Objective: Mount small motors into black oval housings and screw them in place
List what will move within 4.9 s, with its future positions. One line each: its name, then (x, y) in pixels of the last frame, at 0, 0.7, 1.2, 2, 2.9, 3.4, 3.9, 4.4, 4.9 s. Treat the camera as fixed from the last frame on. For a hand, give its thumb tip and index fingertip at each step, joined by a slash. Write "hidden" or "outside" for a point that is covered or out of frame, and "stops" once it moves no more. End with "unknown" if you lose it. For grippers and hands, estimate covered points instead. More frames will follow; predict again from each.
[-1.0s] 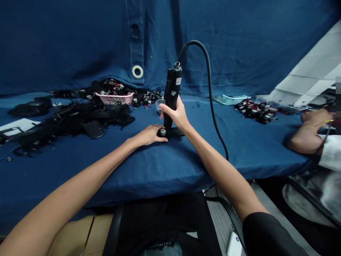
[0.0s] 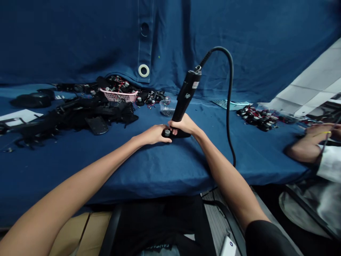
black corded electric screwdriver: (185, 98) (197, 110) (188, 120) stops
black oval housing with motor: (176, 134) (176, 132) (172, 119) (163, 113) (164, 113) (198, 85) (166, 97) (163, 96) (162, 96)
left hand: (172, 141)/(172, 132) (171, 140)/(171, 129) (161, 115)/(162, 118) (158, 115)/(154, 109) (160, 117)/(155, 108) (162, 124)/(164, 120) (161, 126)/(164, 123) stops
right hand: (169, 124)/(171, 128) (184, 115)/(182, 117) (183, 109)/(180, 114) (167, 117)/(164, 118) (168, 117)/(166, 118) (200, 83)/(199, 88) (170, 100)/(169, 97) (164, 98)/(164, 96) (167, 98)/(166, 96)

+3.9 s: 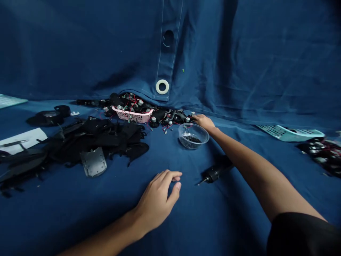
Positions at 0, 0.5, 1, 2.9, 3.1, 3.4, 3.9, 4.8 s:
black oval housing with motor and red wires: hidden hidden hidden hidden (234, 127) (220, 178) (215, 189) (206, 191)
left hand: (178, 184)/(183, 177) (177, 178)/(182, 173) (177, 179)/(183, 175) (157, 158)/(161, 150) (159, 158)/(163, 150) (174, 167)/(183, 158) (173, 182)/(171, 178) (179, 186)/(182, 169)
right hand: (192, 122)/(192, 118) (185, 118)/(184, 115) (188, 119)/(188, 115) unknown

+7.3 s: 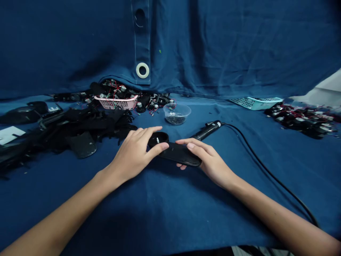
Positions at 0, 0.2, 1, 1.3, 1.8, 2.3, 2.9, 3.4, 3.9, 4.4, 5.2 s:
black oval housing with motor and red wires: (175, 151) (174, 150) (170, 154) (171, 154) (171, 155) (172, 151) (174, 146) (173, 152) (183, 142) (182, 139) (180, 172)
left hand: (167, 144)/(164, 130) (163, 137)/(164, 137) (164, 138)/(163, 138) (164, 138)/(164, 143) (165, 139)/(164, 144) (152, 124)/(161, 129) (160, 135)/(163, 126) (162, 141)/(160, 130) (151, 126)/(162, 124) (167, 152)/(169, 125) (176, 154)/(172, 140)
right hand: (187, 144)/(176, 144) (193, 144)/(174, 145) (184, 166)/(171, 154) (183, 165)/(173, 154) (182, 166)/(172, 155) (186, 163)/(173, 149) (189, 159)/(175, 144) (186, 164)/(172, 150) (193, 140)/(188, 139) (190, 142)/(191, 142) (183, 150)/(173, 141)

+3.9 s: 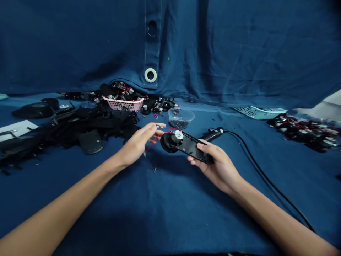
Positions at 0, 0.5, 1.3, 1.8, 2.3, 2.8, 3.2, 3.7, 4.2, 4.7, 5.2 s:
black oval housing with motor and red wires: (188, 146) (187, 143) (183, 174) (189, 179) (190, 185) (192, 186) (191, 185) (185, 170) (173, 162) stops
left hand: (159, 128)/(168, 127) (173, 154)/(175, 129) (180, 156)/(177, 143) (184, 166)/(177, 141) (183, 169)/(186, 147) (185, 173)/(187, 149) (184, 172)/(188, 149) (178, 157)/(178, 136) (172, 149)/(168, 132) (172, 149)/(169, 131) (174, 151)/(172, 131)
right hand: (197, 145)/(192, 143) (194, 147)/(194, 146) (188, 153)/(178, 144) (186, 152)/(175, 150) (188, 157)/(175, 153) (189, 160)/(177, 152) (188, 158)/(177, 150) (186, 155)/(174, 148) (183, 170)/(170, 156) (182, 172)/(172, 158) (181, 176)/(171, 160)

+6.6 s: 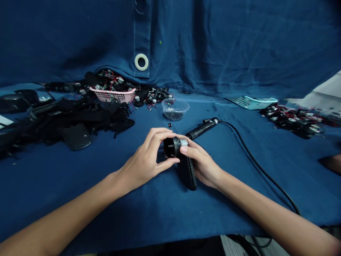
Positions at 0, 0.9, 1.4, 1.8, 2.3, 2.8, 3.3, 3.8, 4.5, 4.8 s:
black oval housing with motor and red wires: (184, 162) (185, 164) (186, 157) (185, 157) (188, 161) (196, 160) (195, 163) (178, 137) (175, 143) (173, 149)
left hand: (176, 159)/(177, 135) (178, 161)/(177, 133) (166, 144)/(170, 142) (166, 143)/(168, 143) (159, 131)/(166, 133) (169, 139)/(163, 132) (161, 133)/(158, 121) (154, 127)/(152, 117) (154, 133)/(156, 134) (155, 141)/(160, 135)
right hand: (180, 148)/(172, 136) (181, 152)/(174, 135) (186, 140)/(181, 129) (188, 139)/(182, 128) (183, 142)/(177, 133) (194, 131)/(183, 133) (193, 134)/(182, 135) (170, 129)/(169, 123) (168, 145)/(167, 135) (166, 152)/(167, 143)

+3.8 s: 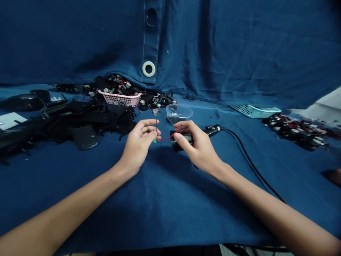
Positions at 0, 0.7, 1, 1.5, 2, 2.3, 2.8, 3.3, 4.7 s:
black oval housing with motor and red wires: (182, 142) (179, 148) (176, 154) (176, 155) (177, 157) stops
left hand: (159, 132)/(158, 122) (159, 138)/(161, 138) (159, 145)/(164, 140) (159, 147)/(163, 143) (164, 145)/(165, 153) (165, 146)/(165, 155) (166, 149)/(166, 158) (167, 149)/(168, 159) (169, 152)/(166, 158)
right hand: (175, 135)/(174, 129) (172, 150)/(171, 140) (169, 156)/(170, 148) (167, 156)/(169, 151) (172, 146)/(172, 150) (171, 145)/(172, 151) (170, 146)/(174, 150) stops

